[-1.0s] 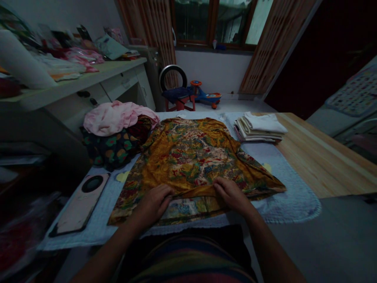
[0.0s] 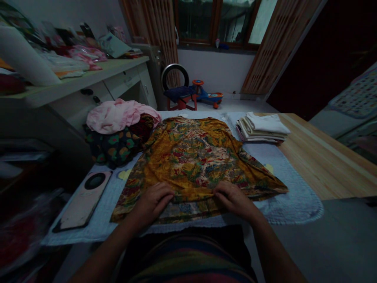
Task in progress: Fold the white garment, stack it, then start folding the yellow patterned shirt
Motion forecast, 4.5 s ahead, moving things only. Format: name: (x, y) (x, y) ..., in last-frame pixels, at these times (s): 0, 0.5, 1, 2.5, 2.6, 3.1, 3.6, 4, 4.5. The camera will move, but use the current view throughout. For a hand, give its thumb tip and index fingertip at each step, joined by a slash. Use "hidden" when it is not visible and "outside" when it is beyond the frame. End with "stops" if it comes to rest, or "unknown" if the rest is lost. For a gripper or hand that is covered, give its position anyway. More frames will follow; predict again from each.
yellow patterned shirt: (194, 160) (195, 160) (195, 162) (193, 155) (193, 155) (193, 156) (192, 156) (191, 150) (191, 146)
left hand: (172, 195)/(174, 198) (174, 206)/(172, 214) (172, 179)/(172, 183) (172, 124)/(173, 120) (173, 123)/(172, 118) (173, 126)/(174, 125) (170, 133)/(171, 129) (169, 124)/(170, 124) (174, 126)/(172, 116)
right hand: (217, 193)/(215, 198) (217, 198)/(218, 207) (220, 175)/(217, 178) (218, 124)/(220, 118) (216, 124)/(219, 119) (215, 125)/(214, 124) (214, 132)/(212, 128) (215, 123)/(213, 123) (213, 124)/(216, 114)

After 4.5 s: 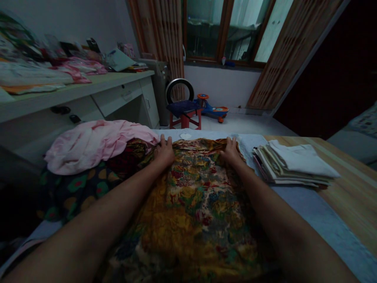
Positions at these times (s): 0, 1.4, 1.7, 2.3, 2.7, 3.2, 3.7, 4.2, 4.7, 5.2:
yellow patterned shirt: (194, 184) (195, 198) (194, 199) (193, 201) (193, 200) (196, 202) (196, 203) (194, 197) (192, 193) (192, 190)
left hand: (173, 152)/(171, 139) outside/(192, 270) outside outside outside outside/(224, 282) outside (222, 275)/(227, 269) (212, 245)/(215, 237) (214, 235)/(215, 214)
right hand: (223, 151)/(226, 138) (275, 209)/(273, 202) (278, 215)/(279, 211) (304, 219)/(304, 220) (306, 230)/(302, 215) (319, 227)/(314, 218) (321, 231)/(320, 225) (239, 220)/(231, 212) (233, 185)/(234, 175) (235, 184)/(232, 178)

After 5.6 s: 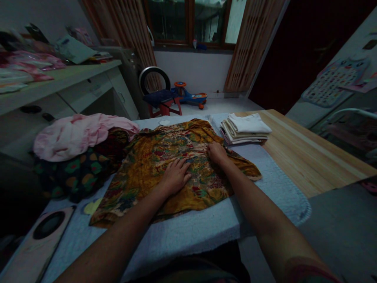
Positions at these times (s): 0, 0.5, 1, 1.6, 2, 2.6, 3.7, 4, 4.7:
left hand: (190, 174)/(190, 165) (191, 178)/(192, 169) (190, 207)/(190, 207) (187, 208)/(188, 210) (169, 209)/(176, 208) (168, 212)/(174, 210) (161, 198)/(163, 181) (138, 191)/(137, 177) (160, 160)/(158, 157)
right hand: (209, 148)/(208, 150) (208, 147)/(207, 148) (214, 160)/(214, 160) (210, 176)/(210, 164) (208, 182)/(209, 165) (196, 191)/(195, 177) (188, 187)/(191, 169) (188, 186)/(194, 168) unknown

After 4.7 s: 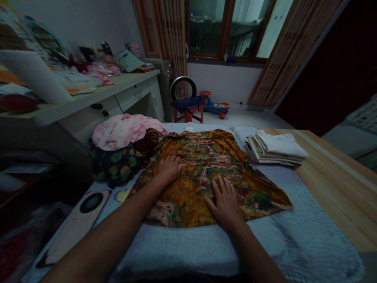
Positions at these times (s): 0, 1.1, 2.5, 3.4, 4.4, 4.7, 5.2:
left hand: (183, 165)/(181, 161) (211, 166)/(212, 161) (225, 172)/(227, 164) (235, 153)/(243, 146) (237, 149)/(233, 149) (236, 152)/(233, 148) (239, 138)/(238, 139)

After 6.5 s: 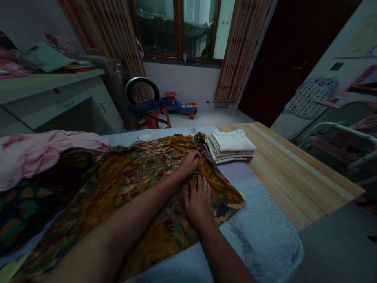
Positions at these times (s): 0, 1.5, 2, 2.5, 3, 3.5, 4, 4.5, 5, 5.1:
yellow patterned shirt: (151, 186) (149, 186) (146, 186) (148, 187) (147, 187) (148, 187) (142, 191) (146, 188) stops
left hand: (197, 160)/(202, 159) (194, 195)/(194, 179) (185, 214)/(188, 199) (136, 239)/(143, 215) (42, 252)/(56, 238) (27, 254)/(27, 262) outside/(27, 265) outside/(33, 270) outside/(24, 273) outside/(35, 271)
right hand: (187, 193)/(191, 181) (218, 169)/(222, 169) (199, 184)/(200, 181) (189, 195)/(191, 183) (155, 205)/(156, 192) stops

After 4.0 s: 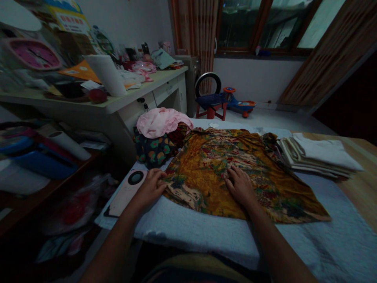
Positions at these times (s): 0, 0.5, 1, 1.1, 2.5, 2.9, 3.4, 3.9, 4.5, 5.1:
left hand: (164, 183)/(166, 177) (159, 186)/(166, 181) (158, 186)/(163, 180) (163, 187)/(167, 182) (155, 191)/(162, 186) (184, 200)/(190, 199) (181, 202)/(185, 204) (175, 188)/(178, 189) (185, 183)/(187, 171) (182, 164)/(183, 158)

